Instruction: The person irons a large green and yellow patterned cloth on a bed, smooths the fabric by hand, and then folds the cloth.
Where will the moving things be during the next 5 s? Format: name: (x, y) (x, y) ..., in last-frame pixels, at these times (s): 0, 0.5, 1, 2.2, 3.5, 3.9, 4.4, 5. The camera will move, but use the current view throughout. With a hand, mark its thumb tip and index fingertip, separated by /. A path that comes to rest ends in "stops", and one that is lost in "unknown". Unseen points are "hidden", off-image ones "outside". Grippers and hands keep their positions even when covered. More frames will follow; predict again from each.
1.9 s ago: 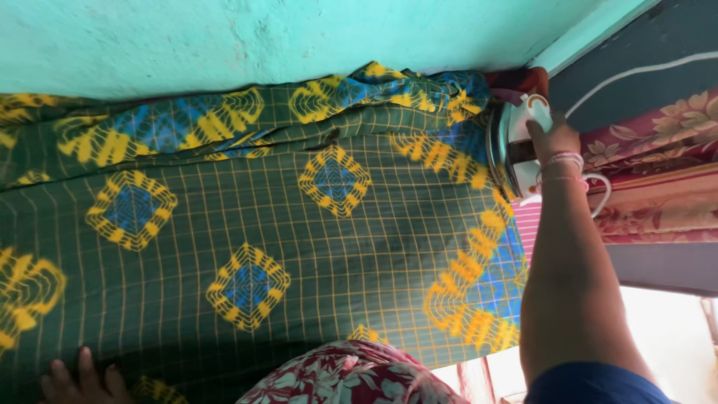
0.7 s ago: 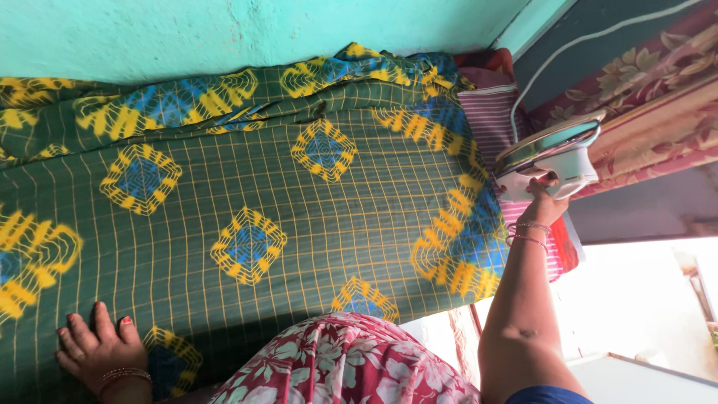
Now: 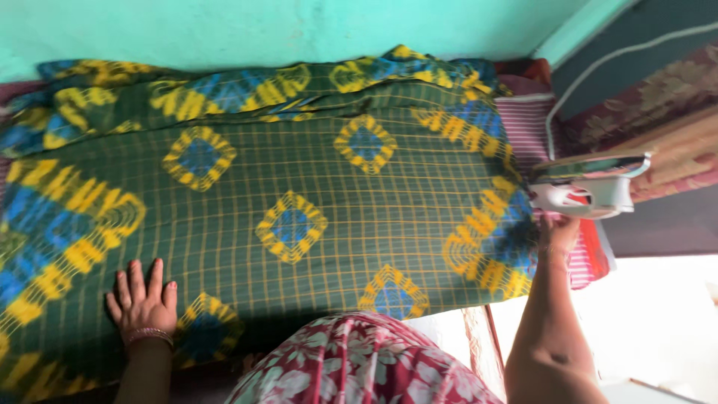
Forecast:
green and yellow patterned cloth: (280, 196) (290, 207) (290, 209) (290, 205) (298, 208) (288, 204) (278, 197) (265, 190)
left hand: (172, 284)/(150, 263) (29, 324)/outside outside outside outside (235, 261)/(231, 234) (108, 125)/(87, 110) (172, 183)/(161, 150)
right hand: (543, 209)/(566, 205) (540, 242)/(552, 241) (537, 254)/(541, 253) (528, 259)/(538, 263) (480, 220)/(484, 202) (331, 234)/(323, 212) (322, 221)/(315, 202) (323, 223)/(315, 204)

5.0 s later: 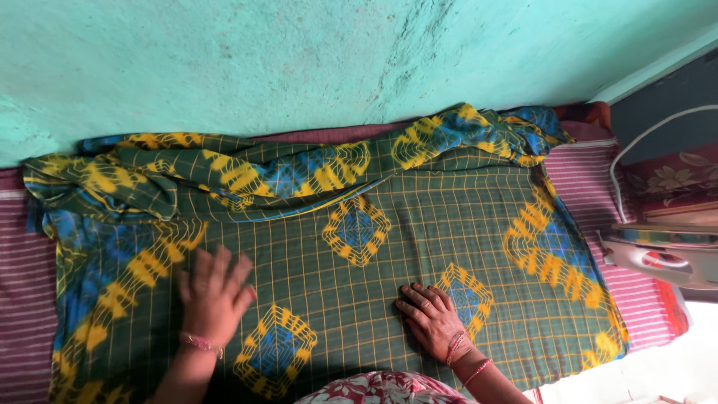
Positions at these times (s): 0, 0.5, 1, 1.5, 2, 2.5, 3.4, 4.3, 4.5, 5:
green and yellow patterned cloth: (334, 272) (334, 274) (341, 285) (346, 289) (337, 285) (344, 284) (337, 285) (358, 283) (336, 284) (335, 284)
left hand: (253, 291)/(244, 260) (170, 320)/(141, 305) (339, 378)/(336, 349) (322, 372)/(309, 346) (332, 367)/(313, 346) (333, 370)/(316, 350) (331, 371)/(315, 350) stops
right hand: (408, 320)/(398, 300) (410, 324)/(402, 306) (413, 330)/(406, 312) (611, 308)/(607, 305) (582, 173)/(579, 173) (560, 142)/(555, 141) (548, 152)/(543, 160) (582, 133)/(586, 122) (498, 180)/(496, 172) (486, 147)/(482, 134)

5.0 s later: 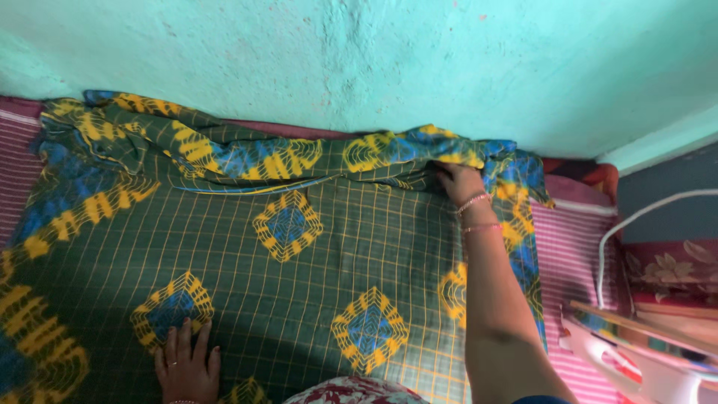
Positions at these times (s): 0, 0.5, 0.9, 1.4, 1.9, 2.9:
right hand: (437, 175)/(437, 161) (490, 216)/(496, 199) (458, 247)/(470, 222) outside/(538, 393) (551, 394)/(566, 399) (529, 205)/(541, 207)

